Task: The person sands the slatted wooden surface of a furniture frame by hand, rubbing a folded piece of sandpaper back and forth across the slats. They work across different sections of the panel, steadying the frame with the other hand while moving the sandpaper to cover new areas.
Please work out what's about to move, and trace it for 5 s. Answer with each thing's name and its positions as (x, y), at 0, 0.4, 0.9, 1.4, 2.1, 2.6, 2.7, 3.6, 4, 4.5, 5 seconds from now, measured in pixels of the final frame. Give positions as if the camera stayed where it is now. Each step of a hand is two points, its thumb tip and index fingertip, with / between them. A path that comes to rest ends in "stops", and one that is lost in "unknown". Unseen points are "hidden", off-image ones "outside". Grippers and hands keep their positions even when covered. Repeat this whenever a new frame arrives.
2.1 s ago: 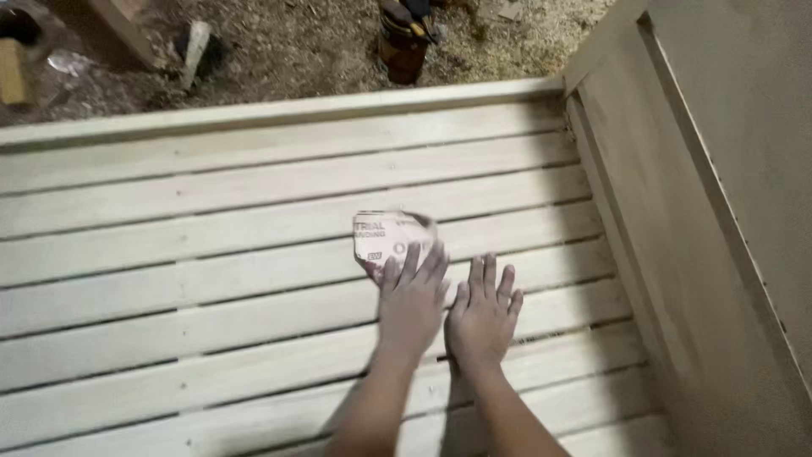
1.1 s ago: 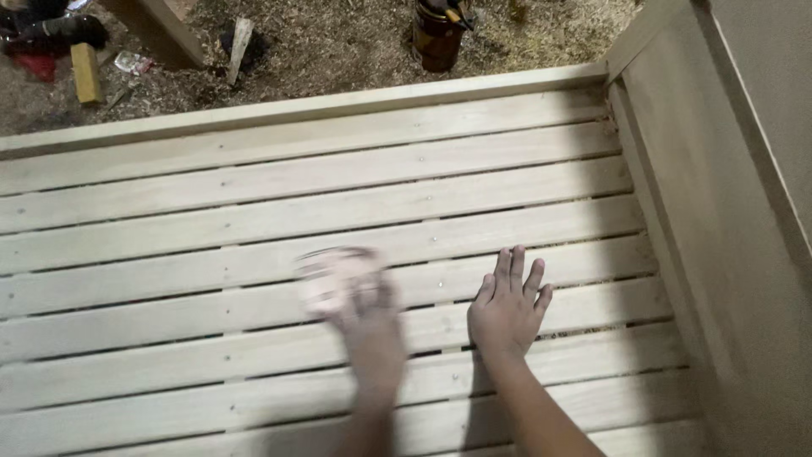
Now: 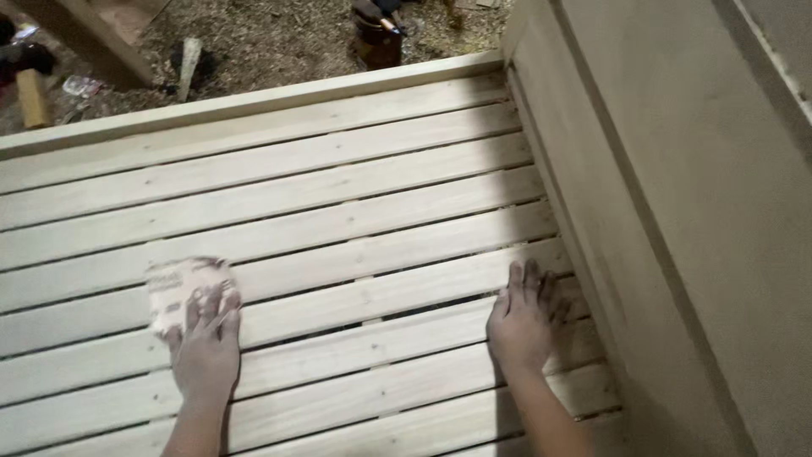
folded printed sandpaper: (193, 297) (476, 223) (398, 280) (288, 318) (348, 333) (374, 356) (395, 388) (409, 341) (423, 365) (411, 340) (422, 362)
left hand: (250, 306)/(241, 282) (501, 275)/(507, 252) (442, 312)/(429, 286) (340, 332)/(322, 308) (392, 361)/(385, 330) (414, 405)/(414, 397) (395, 428)/(395, 420) (271, 357)/(259, 330) stops
right hand: (502, 290)/(519, 262) (500, 301)/(518, 270) (502, 299)/(517, 271) (507, 291)/(523, 263) (422, 336)/(424, 298) (410, 370)/(415, 328) (402, 411)/(420, 338) (361, 366)/(357, 335) (373, 384)/(368, 353) (370, 363)/(367, 335) (379, 383)/(372, 358)

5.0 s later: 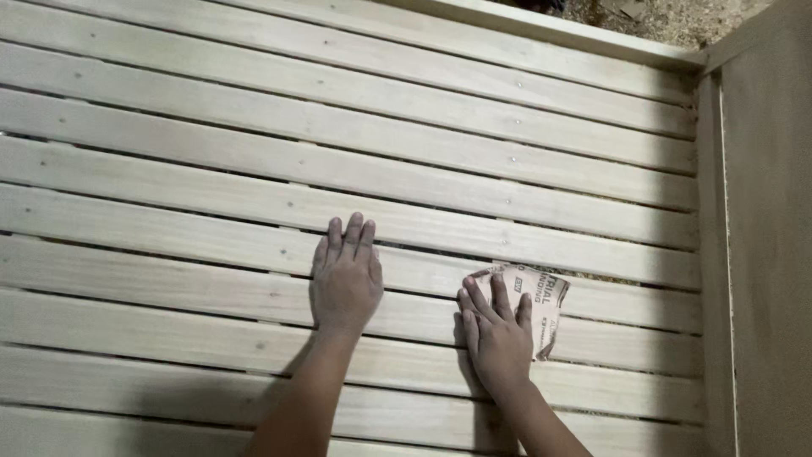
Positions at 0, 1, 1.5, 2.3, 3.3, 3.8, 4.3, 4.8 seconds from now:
folded printed sandpaper: (518, 308) (525, 310) (501, 288) (473, 304) (446, 299) (519, 272) (400, 151) (562, 172)
left hand: (374, 253)/(367, 222) (372, 254)/(366, 223) (372, 256)/(365, 224) (357, 266)/(361, 222) (260, 241)/(248, 205) (262, 247)/(245, 210) (331, 162)/(329, 126) (331, 161)/(324, 126)
right hand: (467, 313)/(462, 288) (460, 308)/(465, 284) (441, 290)/(448, 267) (418, 316)/(423, 293) (389, 288)/(411, 260) (466, 251)/(484, 230) (348, 162)/(353, 137) (516, 139)/(540, 125)

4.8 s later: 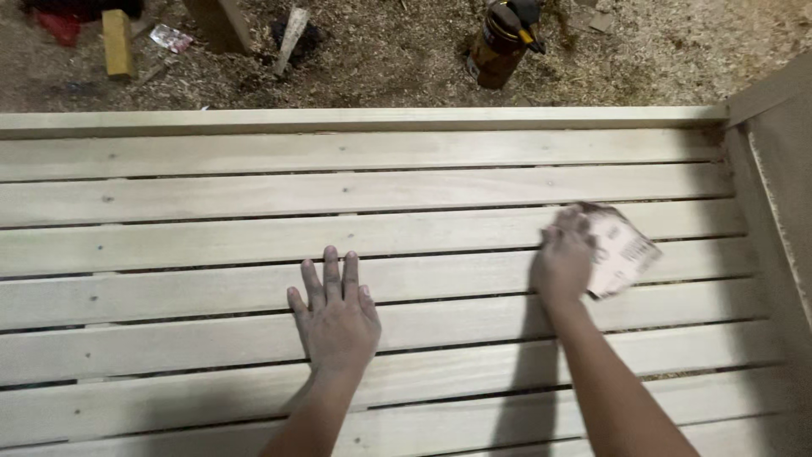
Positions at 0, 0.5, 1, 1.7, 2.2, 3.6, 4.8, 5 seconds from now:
folded printed sandpaper: (604, 248) (582, 229) (586, 238) (526, 228) (562, 229) (559, 227) (555, 222) (540, 240)
left hand: (364, 291)/(349, 254) (365, 292)/(349, 255) (367, 286)/(351, 253) (390, 273)/(370, 235) (392, 275)/(372, 238) (387, 276)/(368, 241) stops
right hand: (547, 221)/(566, 198) (522, 222)/(526, 212) (526, 216)/(538, 187) (478, 246)/(476, 223) (508, 229)/(516, 202) (505, 226)/(511, 212) (502, 231)/(507, 214) (493, 241)/(498, 222)

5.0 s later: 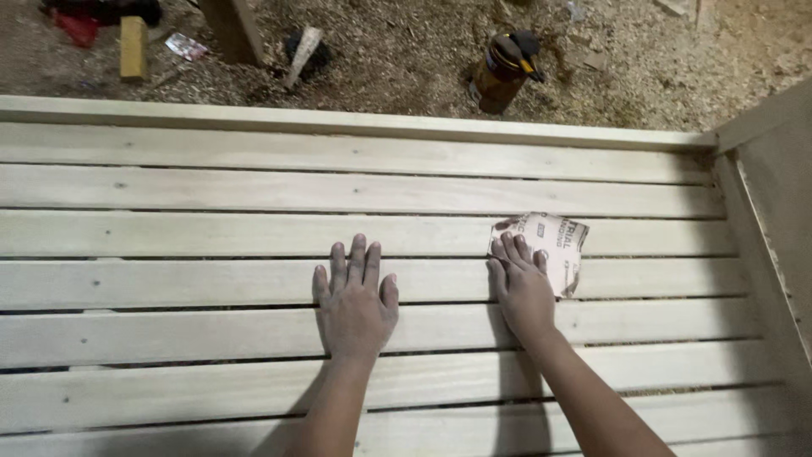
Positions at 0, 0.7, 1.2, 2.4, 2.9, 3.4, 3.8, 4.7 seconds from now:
folded printed sandpaper: (539, 255) (595, 250) (557, 251) (505, 234) (458, 225) (391, 223) (505, 246) (481, 376)
left hand: (390, 277)/(371, 242) (327, 259)/(307, 223) (324, 262)/(307, 230) (330, 263)/(314, 231) (332, 261)/(315, 230) (332, 265)/(316, 231) (256, 295)/(244, 260) (292, 398)/(260, 359)
right hand: (494, 254)/(498, 237) (545, 243)/(549, 223) (501, 247)/(511, 222) (467, 253)/(475, 224) (427, 257)/(432, 230) (342, 235)/(346, 213) (452, 236)/(466, 213) (430, 398)/(438, 360)

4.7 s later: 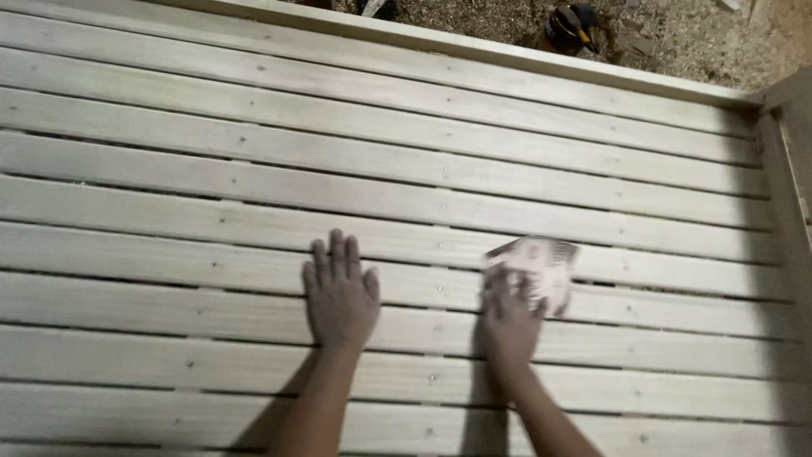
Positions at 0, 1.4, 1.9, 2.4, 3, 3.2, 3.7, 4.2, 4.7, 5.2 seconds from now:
folded printed sandpaper: (530, 275) (469, 408) (192, 346) (274, 326) (283, 307) (295, 346) (313, 338) (229, 313) (293, 325) (92, 345)
left hand: (372, 271)/(349, 238) outside/(492, 436) (246, 318)/(234, 316) (315, 309)/(294, 285) (333, 323)/(323, 305) (345, 343)/(337, 325) (363, 343)/(354, 318) (262, 315)/(260, 305) (328, 318)/(329, 313) (154, 313)/(138, 315)
right hand: (484, 290)/(493, 262) (531, 407)/(514, 402) (396, 365)/(402, 331) (392, 350)/(398, 316) (396, 354)/(401, 321) (394, 356)/(400, 322) (394, 354)/(400, 322) (411, 357)/(416, 319) (411, 354)/(414, 319) (413, 350)/(415, 317)

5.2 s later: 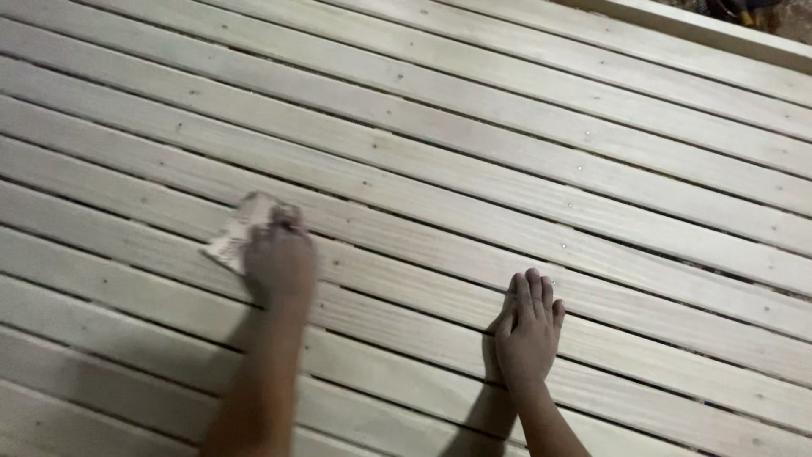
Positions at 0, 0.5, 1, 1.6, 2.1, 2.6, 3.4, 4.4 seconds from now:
folded printed sandpaper: (254, 236) (389, 292) (392, 293) (384, 231) (224, 197) (245, 237) (243, 229) (255, 228)
left hand: (301, 221)/(286, 221) (444, 325)/(428, 292) (448, 326)/(443, 306) (430, 272)/(428, 260) (295, 212)/(296, 200) (312, 230)/(307, 233) (299, 206)/(293, 212) (322, 206)/(320, 210)
right hand: (513, 306)/(521, 275) (502, 301)/(506, 274) (501, 301)/(505, 275) (512, 303)/(523, 278) (437, 268)/(450, 241) (437, 270)/(451, 242) (431, 269)/(444, 242) (426, 269)/(439, 239)

